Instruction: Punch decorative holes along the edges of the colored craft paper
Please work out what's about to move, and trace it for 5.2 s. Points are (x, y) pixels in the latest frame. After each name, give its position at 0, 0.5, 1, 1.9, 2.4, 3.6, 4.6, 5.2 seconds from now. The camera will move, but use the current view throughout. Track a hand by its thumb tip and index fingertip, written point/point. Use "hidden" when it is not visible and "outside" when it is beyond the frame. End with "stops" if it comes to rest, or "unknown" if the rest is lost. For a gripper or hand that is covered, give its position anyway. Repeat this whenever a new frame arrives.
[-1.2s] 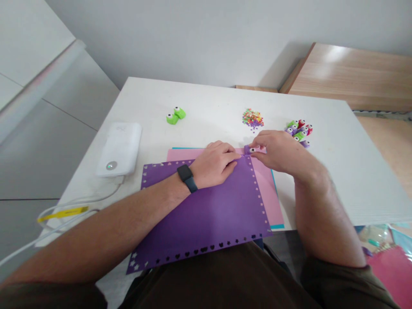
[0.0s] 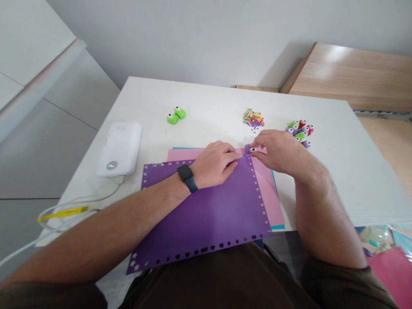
left hand: (237, 163)/(242, 160) (237, 163)/(242, 160) (237, 163)/(243, 160) (237, 163)/(243, 160) (236, 163)/(243, 159) (237, 163)/(249, 150) (235, 164)/(254, 151) (239, 165)/(255, 151)

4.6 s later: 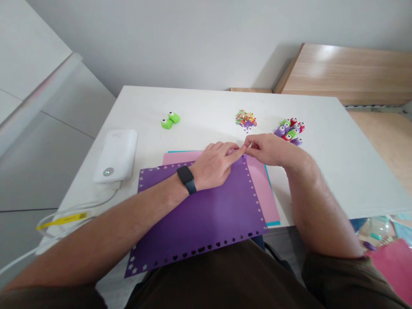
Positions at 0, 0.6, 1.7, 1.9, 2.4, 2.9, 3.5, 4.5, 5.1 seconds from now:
small purple craft punch: (246, 150) (245, 150) (241, 151) (243, 146) (241, 143) stops
left hand: (229, 164)/(247, 150) (232, 165)/(248, 151) (234, 165)/(239, 149) (234, 165)/(239, 149) (233, 163)/(235, 162) stops
right hand: (245, 149)/(245, 152) (245, 150)/(245, 152) (243, 153)/(240, 151) (244, 147)/(240, 145) (242, 144)/(238, 141) (245, 143)/(243, 138) (244, 153)/(240, 155) stops

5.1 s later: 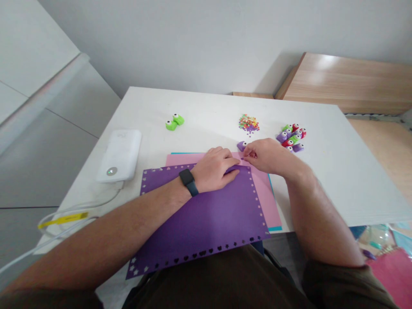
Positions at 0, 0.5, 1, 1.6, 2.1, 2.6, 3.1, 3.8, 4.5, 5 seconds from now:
tiny purple paper cutout: (243, 159) (243, 159) (243, 159) (243, 159) (243, 159) (243, 159) (243, 159) (244, 155) (252, 133) hidden
left hand: (238, 172)/(240, 165) (238, 172)/(241, 165) (238, 172)/(241, 165) (237, 172)/(240, 165) (238, 172)/(240, 165) (238, 172)/(239, 166) (238, 172)/(240, 165) (238, 172)/(239, 166) (238, 171)/(240, 164) (236, 164)/(239, 161)
right hand: (247, 156)/(244, 158) (246, 157)/(243, 159) (245, 157)/(243, 160) (249, 158)/(246, 159) (246, 157)/(243, 160) (246, 158)/(244, 160) (251, 155)/(247, 158) (257, 159)/(246, 162) (260, 139)/(253, 133) (245, 155)/(249, 155)

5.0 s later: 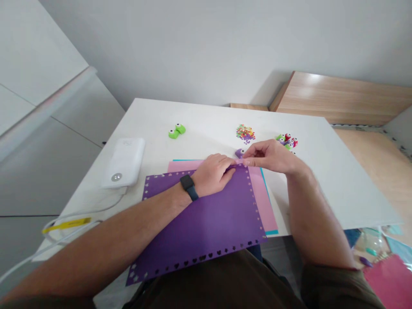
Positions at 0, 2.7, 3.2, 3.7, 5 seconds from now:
purple paper sheet with punched edges: (202, 219) hidden hidden outside outside
pink paper sheet: (260, 196) (260, 196) (260, 196) (260, 196) (220, 189)

